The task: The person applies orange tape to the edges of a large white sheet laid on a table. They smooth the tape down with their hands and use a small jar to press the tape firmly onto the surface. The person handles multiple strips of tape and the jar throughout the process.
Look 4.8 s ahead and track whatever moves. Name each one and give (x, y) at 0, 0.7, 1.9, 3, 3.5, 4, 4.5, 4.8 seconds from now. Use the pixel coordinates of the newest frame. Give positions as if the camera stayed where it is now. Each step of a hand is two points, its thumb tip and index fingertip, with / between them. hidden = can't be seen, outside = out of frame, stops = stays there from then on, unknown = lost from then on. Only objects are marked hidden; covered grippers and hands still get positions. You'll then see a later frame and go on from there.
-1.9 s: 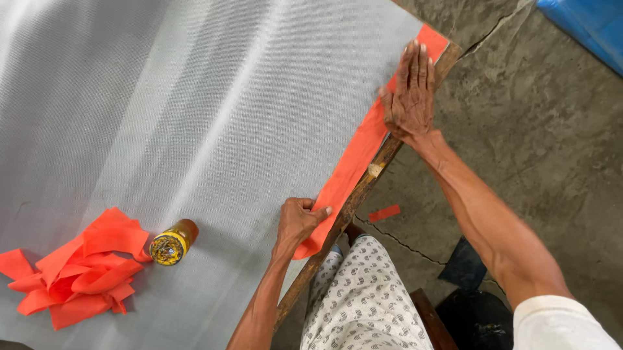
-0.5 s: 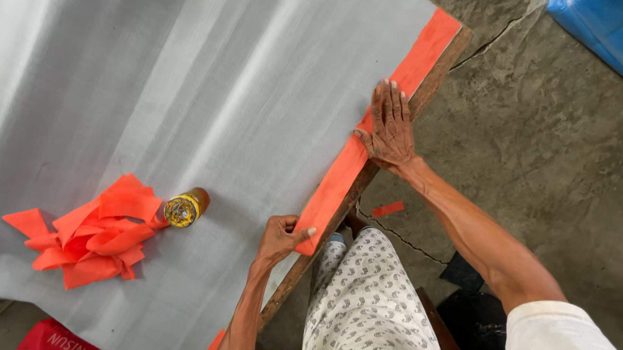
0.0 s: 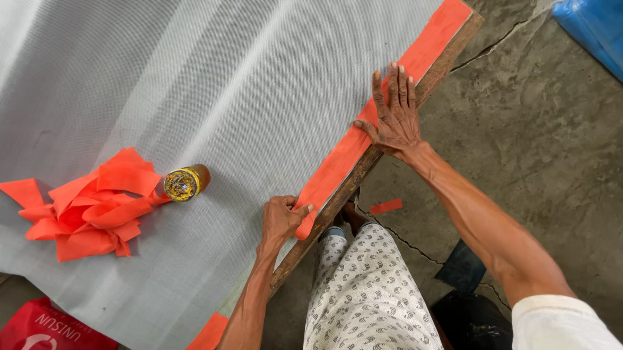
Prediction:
left hand: (311, 205)/(289, 219) (315, 207)/(299, 219) (326, 193)/(319, 199) (329, 194)/(322, 202) (330, 192)/(325, 199) (335, 195)/(329, 203) (324, 193)/(320, 199) (325, 194)/(320, 199)
right hand: (354, 122)/(378, 74) (349, 136)/(376, 89) (362, 122)/(385, 92) (360, 135)/(394, 84) (360, 131)/(391, 100) (358, 137)/(379, 108) (344, 150)/(372, 109) (337, 162)/(363, 127)

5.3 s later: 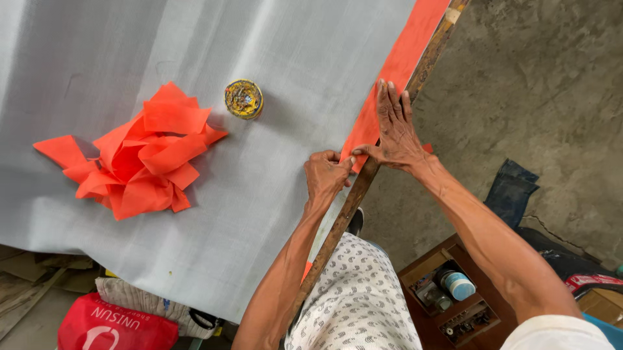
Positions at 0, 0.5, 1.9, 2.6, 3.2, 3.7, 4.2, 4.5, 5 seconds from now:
long orange tape strip: (401, 64) (404, 64) (378, 62) stops
short orange tape strip: hidden hidden hidden (186, 136) (186, 136) (184, 164) (197, 209) (224, 196) (246, 274)
pile of orange tape strips: (142, 156) (142, 156) (151, 182) (152, 194) (158, 186) (168, 169) (154, 149) stops
left hand: (352, 159)/(347, 167) (334, 182)/(327, 187) (182, 179)/(176, 168) (139, 263)/(149, 268) (127, 265)/(116, 253) (150, 253)/(148, 238) (122, 233)/(179, 199) (202, 231)/(205, 214) (155, 244)/(225, 205)
right hand: (354, 155)/(383, 90) (353, 163)/(377, 91) (362, 87)/(385, 45) (225, 159)/(179, 148) (200, 136)/(122, 134) (182, 156)/(87, 117) (165, 239)/(112, 170) (205, 199)/(178, 142) (255, 298)/(165, 285)

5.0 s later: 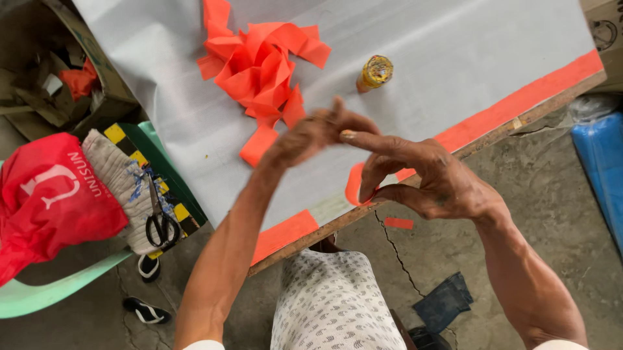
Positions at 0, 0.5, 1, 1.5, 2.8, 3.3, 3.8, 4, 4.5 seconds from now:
short orange tape strip: (356, 185) (401, 177) (400, 177) (406, 174) (393, 180) (395, 177) stops
left hand: (328, 110)/(369, 127) (407, 174)/(406, 176) (409, 172)/(399, 178) (404, 176)/(392, 174) (408, 170)/(398, 175) (411, 168)/(402, 173) stops
right hand: (381, 200)/(351, 137) (455, 173)/(470, 122) (448, 165)/(461, 141) (441, 178)/(463, 155) (452, 161)/(467, 140) (448, 162)/(464, 140) (434, 161)/(465, 140) stops

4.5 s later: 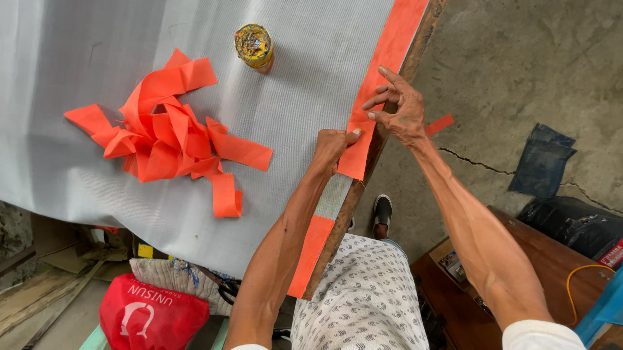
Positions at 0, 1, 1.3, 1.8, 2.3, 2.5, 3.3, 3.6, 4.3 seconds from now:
left hand: (358, 132)/(352, 144) (353, 135)/(348, 145) (354, 139)/(344, 152) (354, 142)/(347, 149) (356, 141)/(357, 145) (355, 141)/(355, 145) (347, 150)/(342, 150) (336, 163)/(330, 160) (337, 164)/(331, 164)
right hand: (367, 117)/(378, 70) (369, 122)/(362, 78) (370, 124)/(359, 79) (367, 125)/(357, 79) (381, 109)/(367, 71) (379, 115)/(367, 72) (367, 125)/(358, 79) stops

